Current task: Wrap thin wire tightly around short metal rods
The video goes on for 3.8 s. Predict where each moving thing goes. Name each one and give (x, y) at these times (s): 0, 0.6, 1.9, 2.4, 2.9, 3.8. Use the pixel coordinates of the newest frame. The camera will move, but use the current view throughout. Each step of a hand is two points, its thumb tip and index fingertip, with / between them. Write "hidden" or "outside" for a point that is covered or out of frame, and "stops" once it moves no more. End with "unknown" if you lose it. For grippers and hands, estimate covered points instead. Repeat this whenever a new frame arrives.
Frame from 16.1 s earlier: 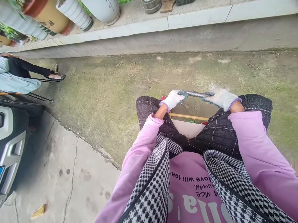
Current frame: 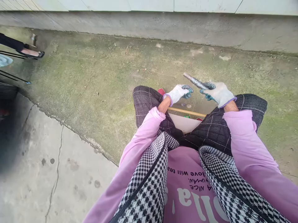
wire-wrapped short rod: hidden (196, 105) (200, 87) (196, 102) (197, 96) (199, 87)
left hand: (190, 93)/(191, 92) (187, 95)/(186, 96) (192, 89)/(193, 89) (191, 94)/(192, 94) (192, 96)/(195, 98) (197, 97)/(195, 95)

